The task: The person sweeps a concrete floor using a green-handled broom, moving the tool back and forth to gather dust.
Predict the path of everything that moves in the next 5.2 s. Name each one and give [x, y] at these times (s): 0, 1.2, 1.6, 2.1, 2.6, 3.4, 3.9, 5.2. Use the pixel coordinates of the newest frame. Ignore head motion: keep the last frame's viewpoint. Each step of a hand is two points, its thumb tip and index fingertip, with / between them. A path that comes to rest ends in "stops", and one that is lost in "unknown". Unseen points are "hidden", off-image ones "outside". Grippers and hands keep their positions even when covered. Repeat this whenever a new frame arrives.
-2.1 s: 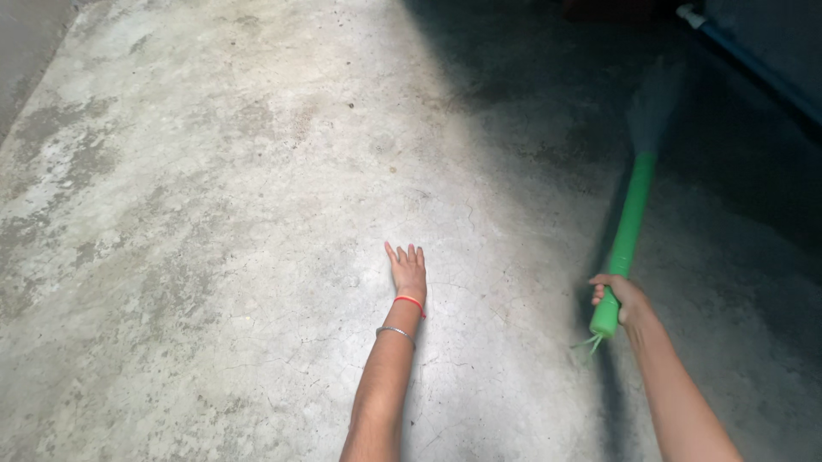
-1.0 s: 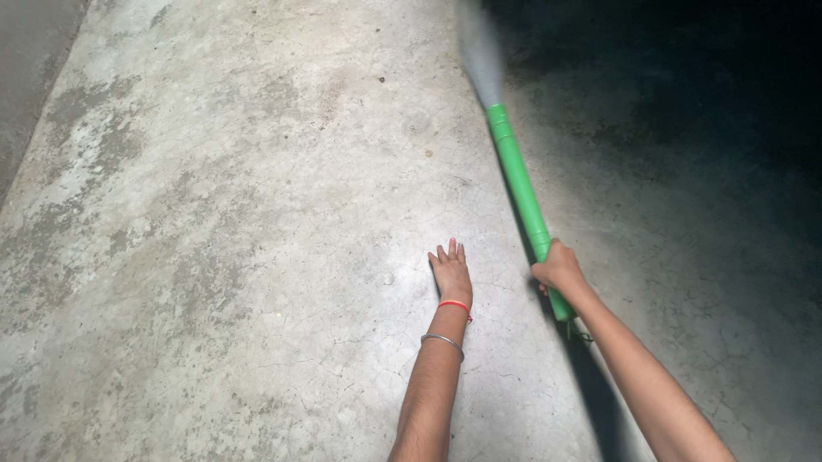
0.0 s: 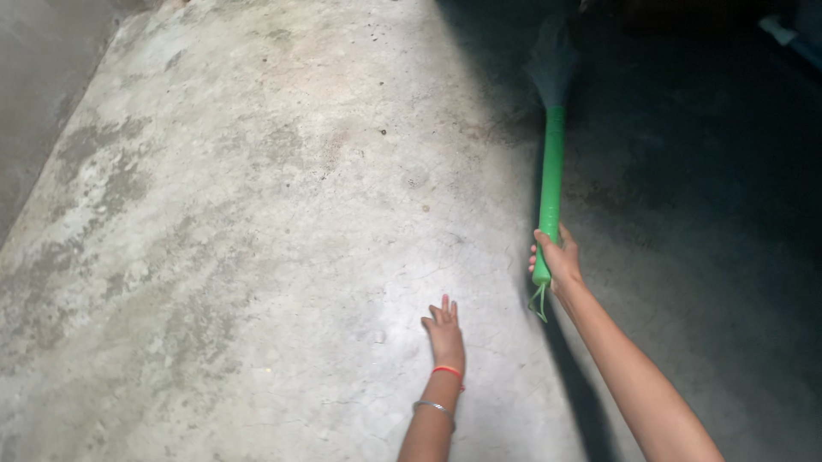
green-handled broom: [552, 154] [436, 204] [428, 274] [357, 380] [421, 352] outside outside outside
left hand: [452, 333]/[452, 301] [452, 372]/[439, 337] [435, 357]/[455, 360] outside outside outside outside outside
right hand: [537, 233]/[550, 220] [509, 305]/[500, 288] [459, 460]/[457, 427] [504, 449]/[492, 442] [456, 434]/[438, 409] outside outside outside

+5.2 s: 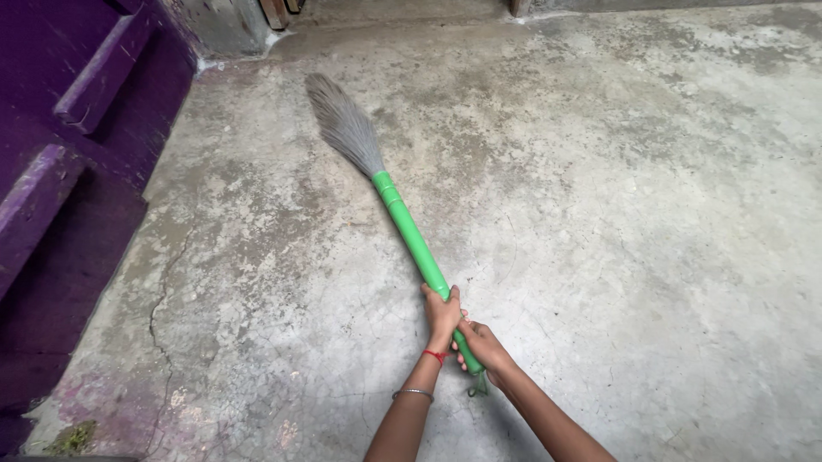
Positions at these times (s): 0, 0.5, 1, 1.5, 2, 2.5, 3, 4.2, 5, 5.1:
green-handled broom: [403, 221] [508, 214] [387, 216] [380, 177] [485, 149] [576, 145] [403, 185] [526, 126] [540, 176] [501, 202]
left hand: [455, 287]/[435, 285] [508, 305]/[496, 287] [444, 290]/[426, 279] [451, 311]/[432, 264] [445, 307]/[433, 261] [447, 308]/[432, 260] [445, 307]/[431, 259] [441, 282]/[433, 250] [498, 261]/[494, 266] [514, 266]/[512, 276]
right hand: [460, 317]/[456, 338] [495, 331]/[479, 340] [463, 317]/[455, 334] [439, 245]/[453, 255] [508, 224]/[524, 233] [544, 232]/[563, 233] [469, 281]/[481, 266] [536, 200]/[546, 214] [517, 305]/[540, 303] [503, 325]/[524, 319]

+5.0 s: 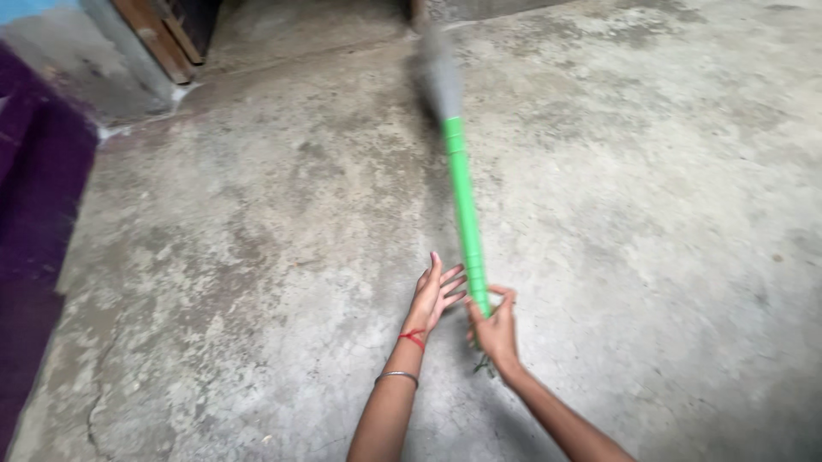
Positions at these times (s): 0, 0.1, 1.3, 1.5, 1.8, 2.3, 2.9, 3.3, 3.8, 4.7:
green-handled broom: [460, 172] [431, 204] [559, 213] [556, 259] [557, 281] [596, 353] [726, 278] [656, 290] [741, 441] [684, 253]
left hand: [442, 261]/[441, 267] [458, 263]/[460, 272] [576, 296]/[568, 294] [590, 349]/[582, 344] [498, 348]/[467, 308] [470, 371]/[440, 307] [471, 367]/[445, 303] [488, 371]/[493, 307] [554, 398]/[563, 364] [553, 332]/[597, 290]
right hand: [467, 301]/[489, 293] [459, 323]/[478, 312] [540, 354]/[557, 335] [571, 355]/[573, 348] [604, 378]/[602, 379] [704, 418]/[712, 403] [791, 356]/outside [764, 404]/[773, 396] outside [729, 351]/[743, 355]

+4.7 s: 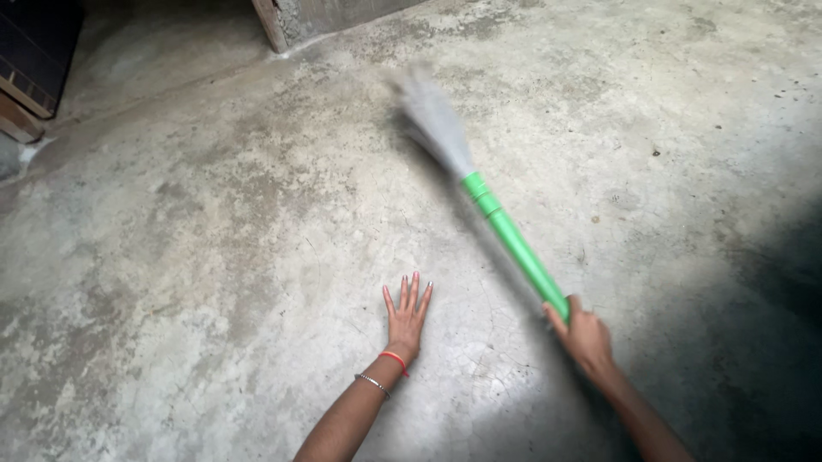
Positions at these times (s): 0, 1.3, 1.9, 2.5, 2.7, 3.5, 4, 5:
green-handled broom: [503, 226] [428, 154] [497, 199] [536, 166] [445, 181] [458, 142] [504, 123] [405, 172]
left hand: [404, 325]/[429, 276] [414, 272]/[405, 235] [420, 279]/[399, 238] [430, 276]/[398, 242] [420, 216]/[387, 203] [406, 236]/[386, 218] [388, 225]/[375, 215] [404, 224]/[383, 212]
right hand: [548, 308]/[564, 309] [448, 217]/[468, 220] [538, 255]/[557, 255] [543, 241]/[560, 245] [474, 245]/[484, 254] [472, 184]/[482, 203] [488, 185]/[499, 192] [439, 219]/[451, 216]

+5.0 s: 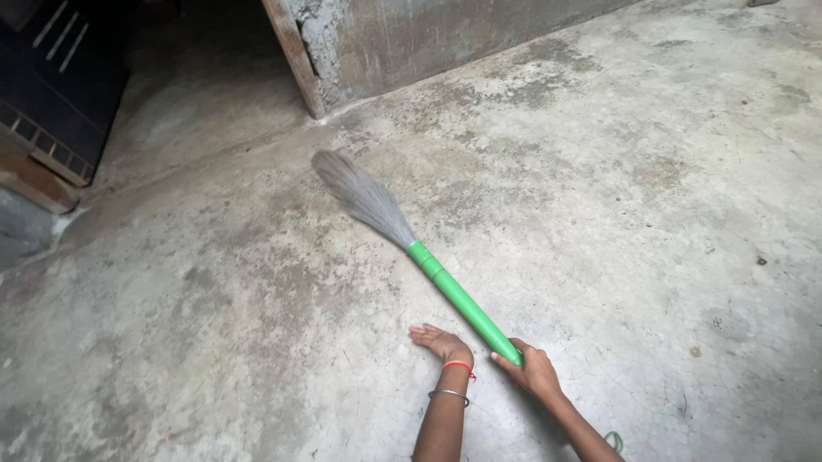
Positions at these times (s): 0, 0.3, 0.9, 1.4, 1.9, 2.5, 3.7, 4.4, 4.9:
green-handled broom: [452, 290] [453, 270] [558, 238] [555, 215] [431, 257] [495, 197] [426, 271] [395, 227] [427, 196]
left hand: [447, 340]/[423, 324] [451, 343]/[433, 310] [459, 341]/[446, 297] [416, 338]/[403, 286] [435, 345]/[423, 290] [426, 337]/[426, 308] [456, 325]/[451, 323] [428, 270]/[411, 269] [452, 237]/[433, 232]
right hand: [493, 356]/[507, 346] [485, 333]/[492, 335] [565, 295]/[563, 313] [553, 302]/[581, 288] [497, 322]/[498, 290] [533, 263]/[546, 241] [478, 357]/[485, 345] [525, 334]/[523, 315] [527, 335]/[522, 318]

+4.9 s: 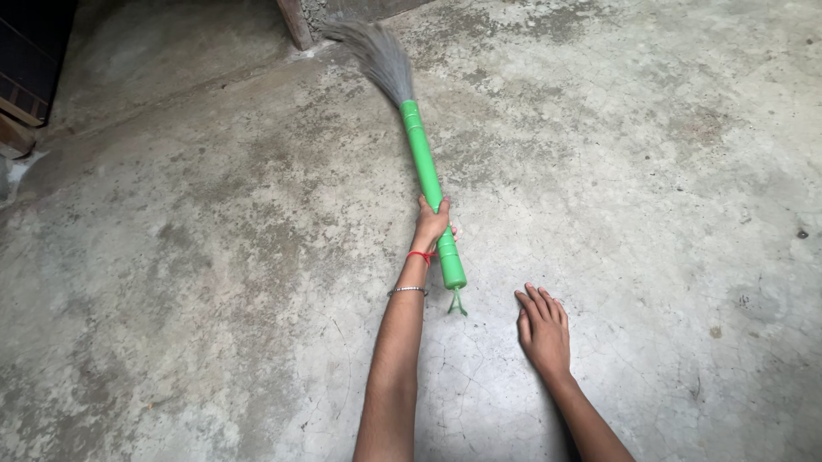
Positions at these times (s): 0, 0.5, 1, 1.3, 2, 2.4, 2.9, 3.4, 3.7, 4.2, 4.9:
green-handled broom: [420, 149] [458, 130] [379, 171] [402, 173] [452, 151] [414, 151] [442, 147] [496, 123] [445, 124] [470, 128] [544, 131]
left hand: [448, 199]/[426, 191] [469, 205]/[448, 173] [420, 235]/[400, 230] [450, 259]/[427, 239] [468, 258]/[445, 221] [433, 254]/[409, 223] [447, 251]/[423, 214] [466, 242]/[453, 198] [459, 215]/[449, 211] [473, 236]/[458, 211] [501, 293]/[492, 246]

